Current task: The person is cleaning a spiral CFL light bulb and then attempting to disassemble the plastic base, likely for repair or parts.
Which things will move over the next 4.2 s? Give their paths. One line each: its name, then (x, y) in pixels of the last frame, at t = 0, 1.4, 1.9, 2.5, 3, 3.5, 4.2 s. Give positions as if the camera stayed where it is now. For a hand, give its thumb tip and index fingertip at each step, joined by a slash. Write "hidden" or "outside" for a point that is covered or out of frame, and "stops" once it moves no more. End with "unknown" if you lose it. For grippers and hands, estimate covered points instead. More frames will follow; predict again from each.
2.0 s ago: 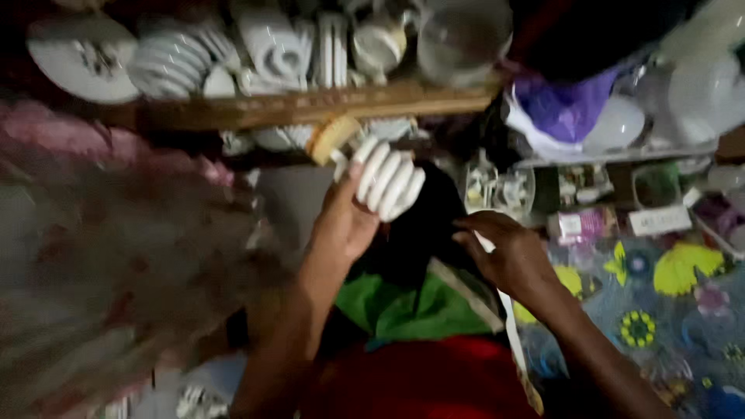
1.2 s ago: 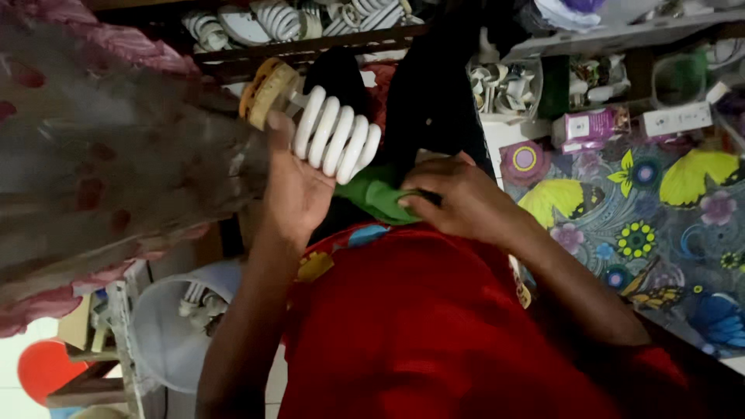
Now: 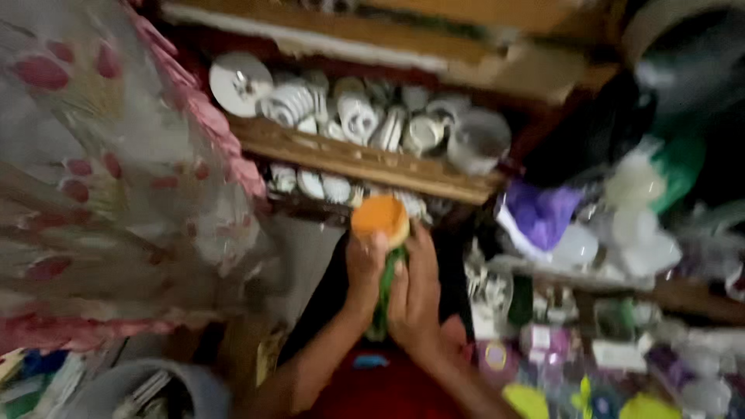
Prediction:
green cloth: (389, 279) (412, 261) (415, 258) (385, 275) (401, 288) (402, 279) (407, 263)
left hand: (390, 233)/(370, 214) (348, 219)/(355, 199) (381, 243)/(360, 213) (385, 245)/(358, 216) (407, 256)/(376, 215) (363, 221)/(367, 213) (343, 199)/(378, 243)
right hand: (406, 249)/(407, 228) (423, 238)/(415, 231) (419, 221)/(401, 218) (399, 250)/(401, 214) (402, 258)/(394, 233) (410, 261)/(408, 239) (423, 233)/(411, 225)

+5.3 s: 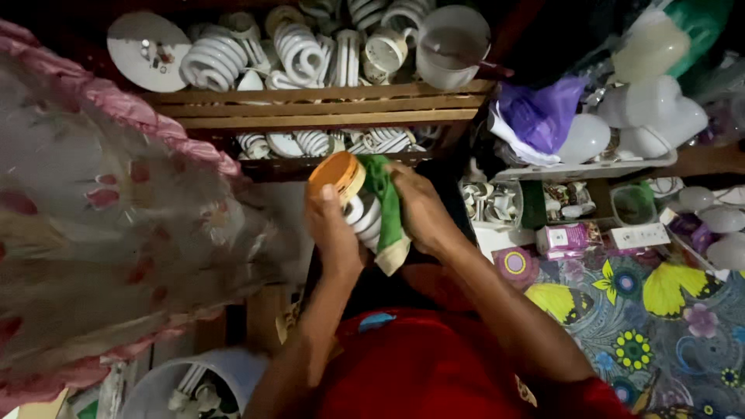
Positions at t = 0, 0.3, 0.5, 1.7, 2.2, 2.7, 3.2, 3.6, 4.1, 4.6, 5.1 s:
white spiral CFL bulb with orange base: (352, 200) (346, 197) (349, 196) (362, 194) (359, 191) (365, 200) (369, 216) (385, 209) (376, 209) (384, 204) (408, 228)
green cloth: (387, 212) (380, 226) (370, 247) (400, 203) (417, 219) (435, 213) (434, 243) (436, 255) (422, 240) (425, 236) (446, 263)
left hand: (344, 183)/(329, 177) (347, 182)/(327, 174) (371, 193)/(340, 175) (358, 177)/(346, 169) (332, 167)/(339, 160) (339, 169)/(352, 213) (381, 200)/(367, 173) (414, 223)/(384, 180) (399, 218)/(377, 184) (418, 229)/(381, 176) (443, 264)/(394, 189)
right hand: (385, 167)/(365, 160) (382, 186)/(364, 178) (387, 212)/(377, 181) (398, 205)/(402, 185) (397, 199)/(384, 210) (393, 223)/(390, 207) (411, 190)/(406, 172) (415, 221)/(397, 201) (431, 223)/(419, 208) (450, 229)/(440, 201) (446, 247)/(430, 240)

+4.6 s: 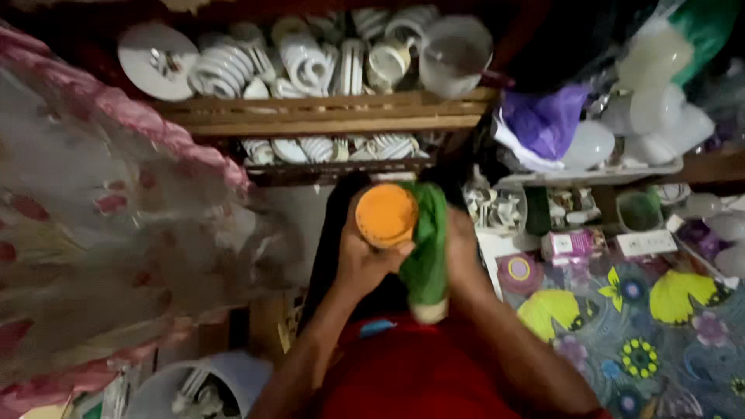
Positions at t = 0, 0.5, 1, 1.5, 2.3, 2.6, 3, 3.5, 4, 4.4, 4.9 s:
white spiral CFL bulb with orange base: (387, 219) (410, 244) (404, 230) (407, 236) (408, 237) (411, 249) (400, 246) (376, 226) (368, 236) (308, 247) (324, 258)
green cloth: (427, 250) (449, 278) (456, 253) (460, 261) (459, 275) (468, 262) (447, 277) (404, 271) (414, 248) (383, 219) (390, 225)
left hand: (420, 244)/(383, 191) (444, 279)/(396, 205) (436, 266)/(393, 198) (440, 287)/(394, 206) (440, 274)/(379, 214) (444, 282)/(393, 211) (438, 280)/(385, 212) (383, 223)/(364, 192) (343, 200)/(356, 224) (264, 200)/(283, 251) (292, 216)/(319, 241)
right hand: (452, 243)/(441, 216) (448, 262)/(432, 255) (472, 219)/(457, 218) (467, 228)/(454, 223) (468, 250)/(459, 239) (444, 242)/(436, 225) (427, 249)/(422, 226) (413, 259)/(409, 231) (417, 216)/(401, 213) (407, 192)/(400, 180) (415, 195)/(406, 190)

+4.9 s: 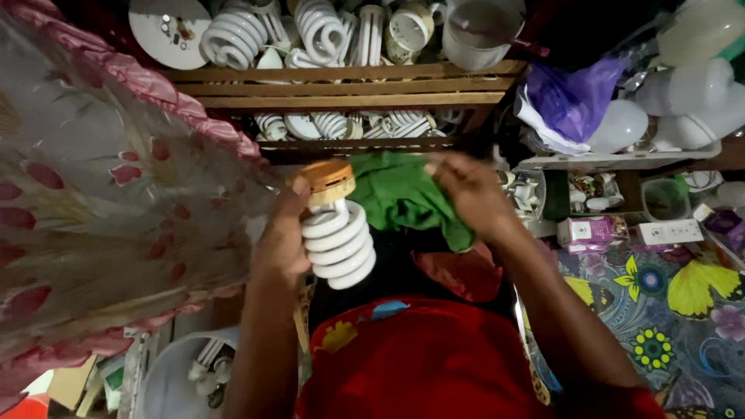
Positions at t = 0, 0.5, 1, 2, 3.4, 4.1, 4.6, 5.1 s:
white spiral CFL bulb with orange base: (336, 227) (280, 254) (379, 232) (389, 252) (424, 270) (414, 258) (427, 265) (431, 249)
green cloth: (405, 196) (378, 249) (353, 223) stops
red cloth: (459, 272) (459, 272) (487, 268) (520, 233) (695, 281) (638, 255) (567, 269) (504, 282)
left hand: (304, 182)/(332, 210) (273, 222)/(270, 232) (348, 188)/(396, 206) (374, 252)/(388, 223) (413, 258)/(425, 225) (409, 241)/(408, 213) (435, 239)/(427, 212) (428, 254)/(427, 246)
right hand: (433, 163)/(424, 158) (421, 232)/(417, 215) (487, 272)/(487, 260) (498, 231)/(495, 210) (484, 232)/(489, 217) (461, 245)/(478, 263) (439, 258)/(452, 269) (433, 253)/(436, 253)

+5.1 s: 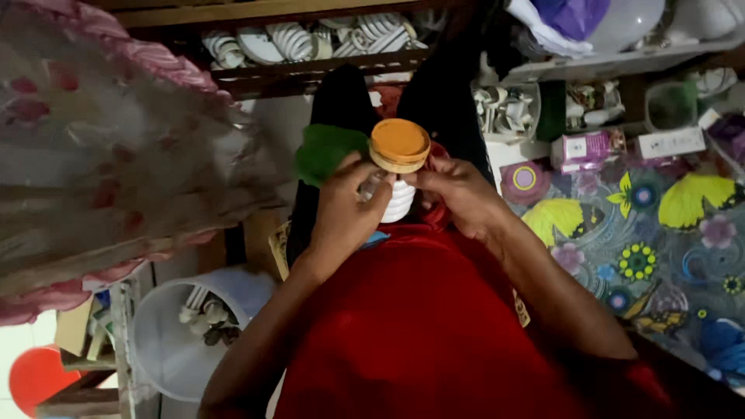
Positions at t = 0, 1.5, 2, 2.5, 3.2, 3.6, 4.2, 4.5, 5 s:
white spiral CFL bulb with orange base: (397, 172) (370, 164) (375, 170) (360, 165) (359, 162) (354, 159) (339, 112) (352, 127) (321, 94)
red cloth: (433, 186) (420, 158) (412, 176) (410, 178) (401, 170) (395, 177) (379, 156) (389, 126) (362, 142)
left hand: (393, 178)/(391, 169) (388, 175)/(383, 176) (374, 191)/(361, 176) (392, 185)/(340, 116) (377, 173)/(347, 103) (374, 175)/(352, 97) (382, 126)/(312, 70) (364, 136)/(316, 56) (363, 91)/(280, 41)
right hand: (400, 177)/(405, 177) (377, 185)/(392, 164) (388, 175)/(392, 166) (395, 163)/(396, 153) (398, 151)/(394, 145) (395, 150)/(403, 173) (386, 146)/(387, 164) (400, 108)/(396, 118) (367, 125)/(372, 121)

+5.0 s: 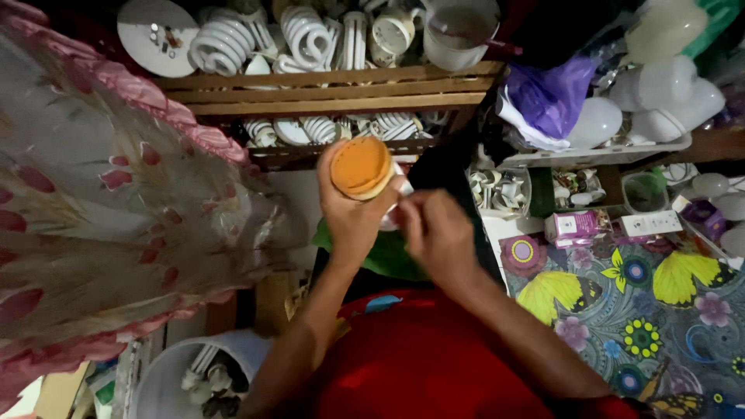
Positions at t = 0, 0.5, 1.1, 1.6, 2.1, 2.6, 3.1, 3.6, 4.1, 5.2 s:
white spiral CFL bulb with orange base: (368, 178) (359, 165) (362, 153) (368, 159) (378, 150) (375, 142) (371, 147) (379, 149) (380, 146) (402, 141)
red cloth: (397, 215) (398, 203) (397, 186) (424, 209) (412, 208) (404, 207) (421, 206) (429, 211) (429, 216) (431, 218)
left hand: (401, 178)/(341, 140) (390, 168)/(340, 135) (385, 143)/(347, 122) (390, 168)/(353, 122) (373, 149)/(343, 122) (397, 150)/(355, 122) (410, 173)/(371, 132) (407, 159)/(377, 125) (413, 169)/(378, 133) (404, 154)/(392, 123)
right hand: (402, 202)/(405, 200) (397, 188)/(397, 191) (395, 184)/(393, 184) (419, 167)/(418, 166) (414, 186)/(414, 183) (394, 194)/(392, 193) (420, 175)/(417, 176) (431, 169)/(431, 169) (434, 180)/(431, 178) (438, 187)/(437, 188)

